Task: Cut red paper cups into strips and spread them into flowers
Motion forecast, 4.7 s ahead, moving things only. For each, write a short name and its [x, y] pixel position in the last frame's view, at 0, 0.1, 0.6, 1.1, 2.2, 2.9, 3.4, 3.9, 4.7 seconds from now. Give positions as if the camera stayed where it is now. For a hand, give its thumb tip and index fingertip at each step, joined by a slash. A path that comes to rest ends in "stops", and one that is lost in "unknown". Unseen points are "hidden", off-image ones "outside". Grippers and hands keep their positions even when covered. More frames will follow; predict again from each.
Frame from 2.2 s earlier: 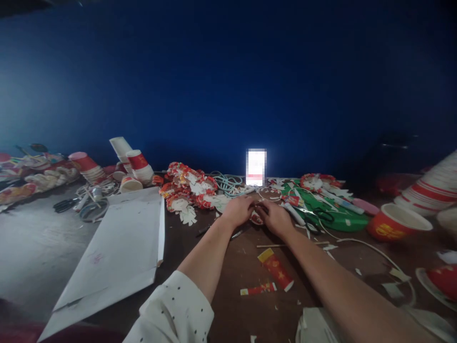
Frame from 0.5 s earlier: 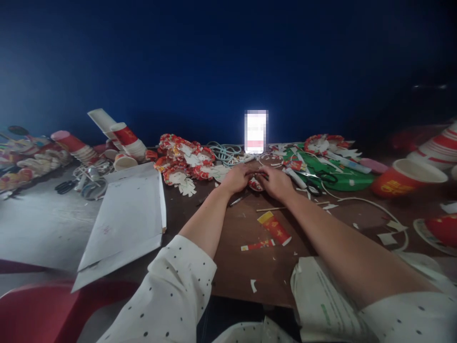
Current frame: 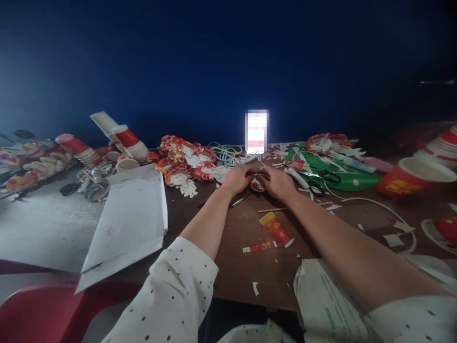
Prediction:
right hand: [257, 174]/[258, 172] [257, 175]/[258, 173] [255, 176]/[255, 173] [255, 176]/[254, 174] [254, 176]/[253, 173] [259, 171]/[258, 169] [258, 172]/[257, 169] [259, 171]/[258, 169] [259, 173]/[254, 163]

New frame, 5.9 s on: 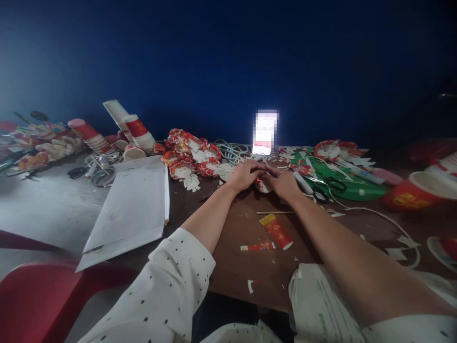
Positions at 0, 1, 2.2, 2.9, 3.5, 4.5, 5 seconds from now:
red and white paper cup flower: [263, 181] [265, 178] [266, 176] [266, 178] [267, 176] [272, 171] [270, 172]
right hand: [261, 174]/[258, 166] [266, 171]/[262, 166] [266, 171]/[263, 165] [265, 173]/[261, 167] [267, 172]/[264, 167] [273, 167]/[271, 161] [273, 167]/[269, 162]

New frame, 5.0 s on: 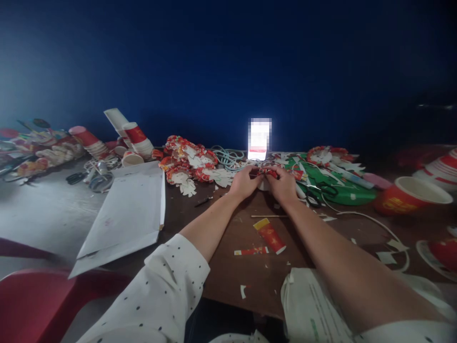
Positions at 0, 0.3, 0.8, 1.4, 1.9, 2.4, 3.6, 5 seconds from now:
right hand: [267, 173]/[263, 167] [264, 173]/[263, 169] [263, 174]/[263, 172] [260, 178]/[259, 171] [260, 175]/[260, 172] [262, 176]/[260, 172] [259, 178]/[258, 173] [263, 177]/[261, 177]

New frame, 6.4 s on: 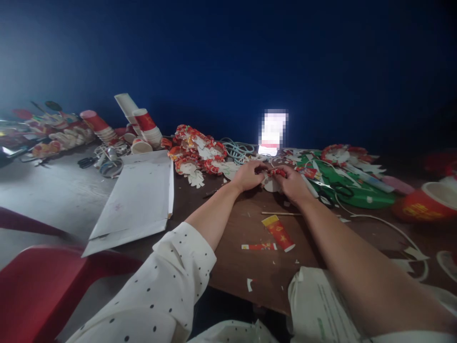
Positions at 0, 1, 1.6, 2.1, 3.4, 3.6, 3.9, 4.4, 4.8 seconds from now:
left hand: [261, 174]/[268, 169] [264, 170]/[269, 167] [267, 174]/[272, 167] [266, 171]/[272, 167] [266, 169]/[270, 165] [266, 169]/[270, 165] [276, 173]/[273, 163] [269, 171]/[272, 162] [266, 173]/[269, 165]

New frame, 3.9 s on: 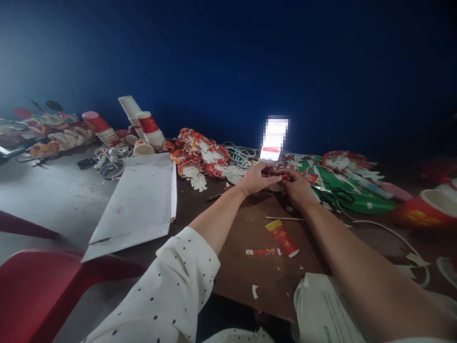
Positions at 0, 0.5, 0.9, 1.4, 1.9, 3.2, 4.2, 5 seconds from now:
left hand: [279, 178]/[276, 168] [272, 176]/[275, 166] [269, 177]/[272, 169] [269, 177]/[272, 174] [274, 176]/[274, 175] [271, 180]/[272, 176] stops

